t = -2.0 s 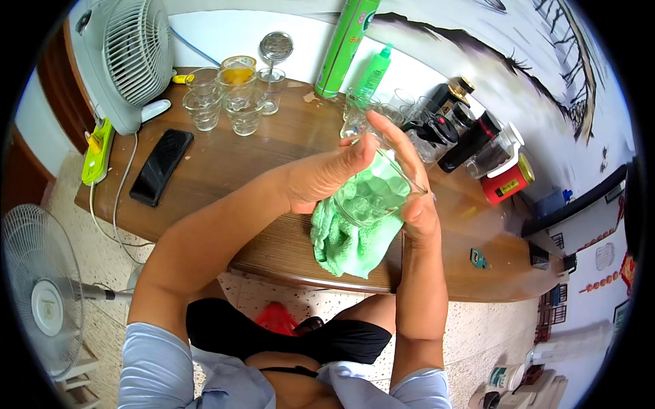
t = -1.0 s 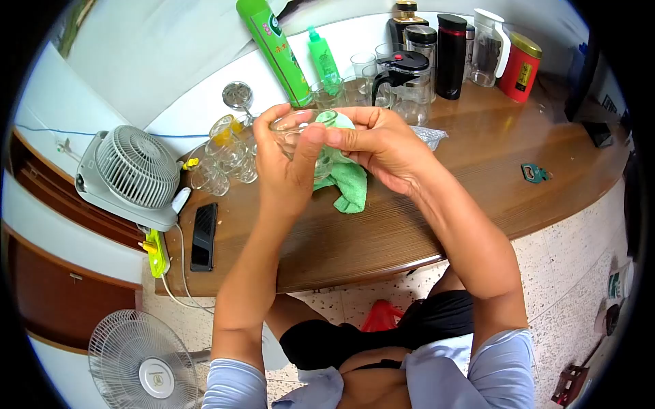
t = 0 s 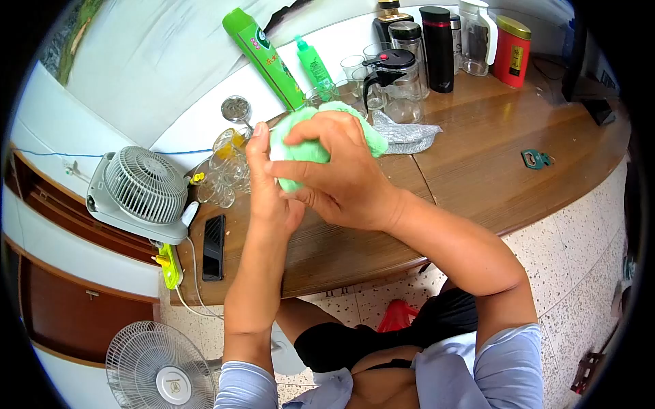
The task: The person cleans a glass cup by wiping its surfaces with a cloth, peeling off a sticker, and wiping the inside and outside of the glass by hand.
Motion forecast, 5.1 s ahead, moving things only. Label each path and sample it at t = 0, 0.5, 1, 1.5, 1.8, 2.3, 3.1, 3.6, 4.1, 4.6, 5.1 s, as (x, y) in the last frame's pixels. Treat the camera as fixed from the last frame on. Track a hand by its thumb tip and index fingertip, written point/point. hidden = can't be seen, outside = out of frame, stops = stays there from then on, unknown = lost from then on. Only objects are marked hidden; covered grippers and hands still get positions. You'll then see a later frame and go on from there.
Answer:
clear patterned glass cup: (287, 169) (299, 161) (294, 167) (290, 173) (292, 173) (294, 172) (291, 169) (288, 167) (268, 171) (280, 154) (273, 160)
green cloth: (317, 141) (311, 137) (292, 151) (335, 140) (294, 146) (311, 147) (302, 151) (311, 150) (302, 148) (312, 146) (282, 135)
left hand: (249, 127)/(293, 123) (257, 133)/(301, 120) (227, 137)/(271, 127) (243, 138)/(279, 120) (225, 138)/(256, 126) (252, 136)/(288, 118) (237, 129)/(278, 122) (256, 133)/(292, 126) (232, 137)/(268, 125) (234, 141)/(267, 129) (243, 138)/(282, 117)
right hand: (300, 178)/(278, 169) (329, 135)/(306, 115) (286, 215)/(263, 194) (283, 197)/(272, 139) (285, 227)/(262, 197) (285, 193)/(266, 133) (288, 217)/(262, 200) (281, 200)/(267, 138) (278, 225)/(261, 160) (287, 192)/(296, 115) (293, 183)/(262, 157)

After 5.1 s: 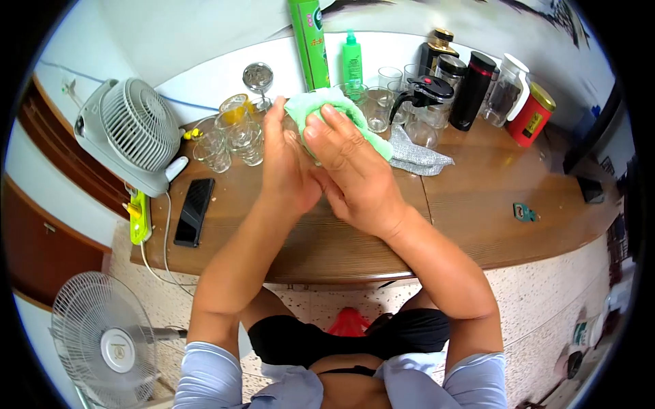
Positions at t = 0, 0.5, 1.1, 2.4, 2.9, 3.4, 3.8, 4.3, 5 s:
clear patterned glass cup: (305, 138) (338, 148) (348, 148) (334, 174) (360, 145) (354, 161) (362, 151) stops
green cloth: (333, 118) (346, 148) (351, 147) (337, 179) (355, 184) (355, 191) (358, 180) stops
left hand: (283, 106)/(329, 100) (318, 129)/(340, 105) (342, 132)/(341, 147) (341, 158)/(334, 152) (333, 113)/(353, 117) (331, 116)/(357, 111) (346, 124)/(383, 136) (323, 109)/(381, 136) (330, 117)/(375, 139)
right hand: (323, 168)/(308, 132) (351, 136)/(350, 95) (320, 171)/(360, 87) (316, 217)/(327, 114) (328, 156)/(366, 104) (325, 178)/(351, 102) (320, 178)/(366, 102) (324, 184)/(366, 93) (318, 180)/(364, 100)

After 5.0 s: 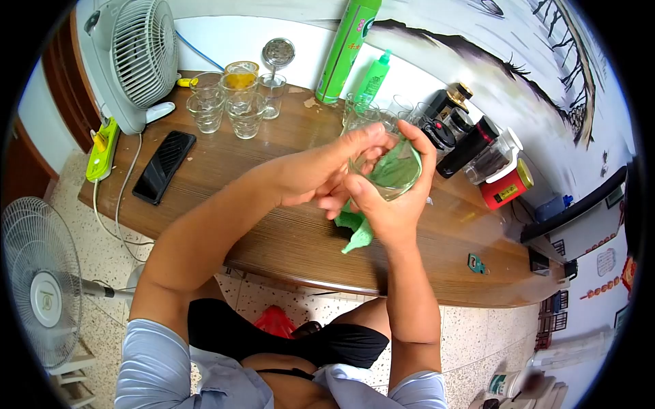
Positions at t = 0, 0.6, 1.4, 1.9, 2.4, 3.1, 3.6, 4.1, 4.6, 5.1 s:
clear patterned glass cup: (382, 169) (379, 173) (380, 174) (382, 177) (375, 171) (376, 176) (379, 170) (380, 168) (371, 179) (357, 180)
green cloth: (374, 199) (370, 200) (371, 206) (362, 213) (364, 213) (369, 212) (365, 213) (363, 213) (380, 221) (384, 224)
left hand: (370, 127)/(389, 161) (366, 118)/(390, 171) (373, 129)/(390, 170) (376, 129)/(397, 163) (363, 112)/(385, 161) (375, 139)/(388, 175) (381, 138)/(392, 157) (364, 117)/(384, 161) (374, 130)/(381, 170) (364, 113)/(370, 129)
right hand: (342, 182)/(402, 125) (354, 183)/(399, 133) (379, 175)/(397, 121) (349, 171)/(402, 135) (361, 163)/(393, 128) (370, 177)/(395, 125) (359, 163)/(404, 125) (369, 152)/(397, 139) (420, 152)/(389, 143) (412, 149)/(379, 155)

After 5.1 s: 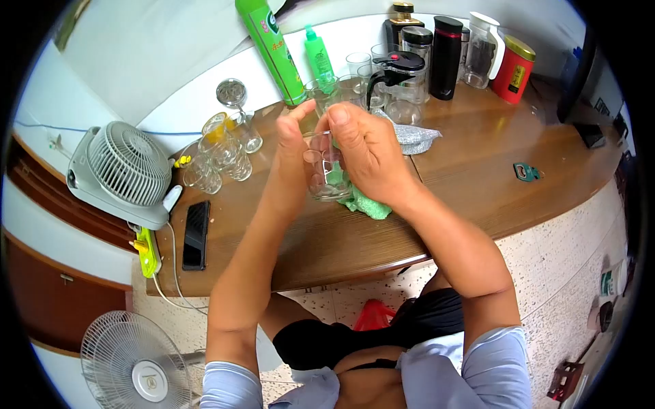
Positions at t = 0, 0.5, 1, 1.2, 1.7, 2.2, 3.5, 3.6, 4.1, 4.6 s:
clear patterned glass cup: (325, 166) (304, 140) (311, 138) (323, 149) (347, 171) (334, 155) (340, 149) (344, 148) (330, 141) (320, 140)
green cloth: (360, 197) (352, 144) (358, 211) (365, 202) (380, 197) (383, 204) (380, 195) (380, 187) (370, 182) (369, 184)
left hand: (271, 114)/(319, 110) (279, 108)/(326, 110) (304, 120)/(332, 119) (326, 126)/(344, 128) (352, 144)/(348, 125) (315, 131)/(342, 120) (371, 168)/(337, 126) (371, 172)/(339, 121) (357, 151)/(335, 126) (343, 144)/(332, 129)
right hand: (332, 111)/(321, 134) (292, 163)/(309, 110) (307, 136)/(316, 105) (335, 113)/(325, 110) (336, 100)/(329, 135) (346, 92)/(336, 126) (356, 83)/(347, 130) (355, 91)/(342, 107) (337, 124)/(337, 108) (328, 132)/(322, 132)

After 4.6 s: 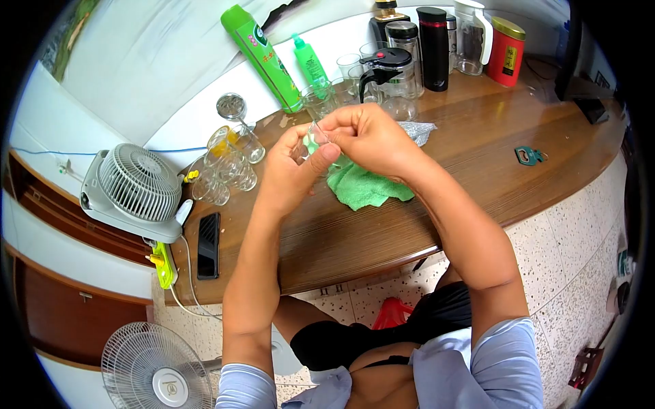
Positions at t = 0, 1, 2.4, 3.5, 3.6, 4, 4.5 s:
clear patterned glass cup: (312, 146) (293, 146) (290, 151) (296, 141) (291, 140) (296, 147) (302, 153)
green cloth: (363, 184) (354, 217) (345, 203) (335, 211) (332, 214) (341, 221) (342, 222)
left hand: (333, 147)/(324, 134) (321, 166)/(292, 112) (252, 115)/(296, 134) (264, 122)/(286, 121) (277, 129)/(277, 117) (283, 144)/(305, 131) (330, 195)/(309, 120)
right hand: (318, 138)/(314, 138) (322, 177)/(291, 161) (318, 180)/(288, 168) (308, 179)/(279, 162) (302, 181)/(280, 159) (321, 184)/(297, 179) (326, 188)/(303, 181)

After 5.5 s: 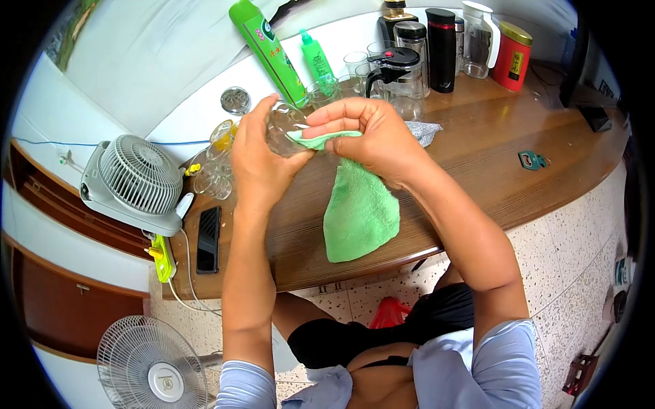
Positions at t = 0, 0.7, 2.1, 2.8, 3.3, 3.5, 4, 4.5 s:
clear patterned glass cup: (287, 129) (285, 140) (296, 143) (298, 142) (285, 136) (274, 139) (295, 142) (317, 158)
green cloth: (358, 204) (357, 203) (339, 202) (335, 202) (328, 208) (319, 212) (310, 226) (326, 226)
left hand: (304, 147)/(274, 97) (244, 114)/(300, 110) (272, 111)/(296, 112) (273, 114)/(307, 108) (243, 114)/(287, 106) (220, 123)/(271, 104) (256, 118)/(289, 119) (282, 122)/(320, 118)
right hand: (331, 146)/(309, 125) (334, 129)/(316, 110) (340, 339)/(349, 334) (334, 341)/(331, 340) (301, 187)/(296, 154) (306, 168)/(308, 130) (293, 175)/(285, 168) (305, 139)/(302, 129)

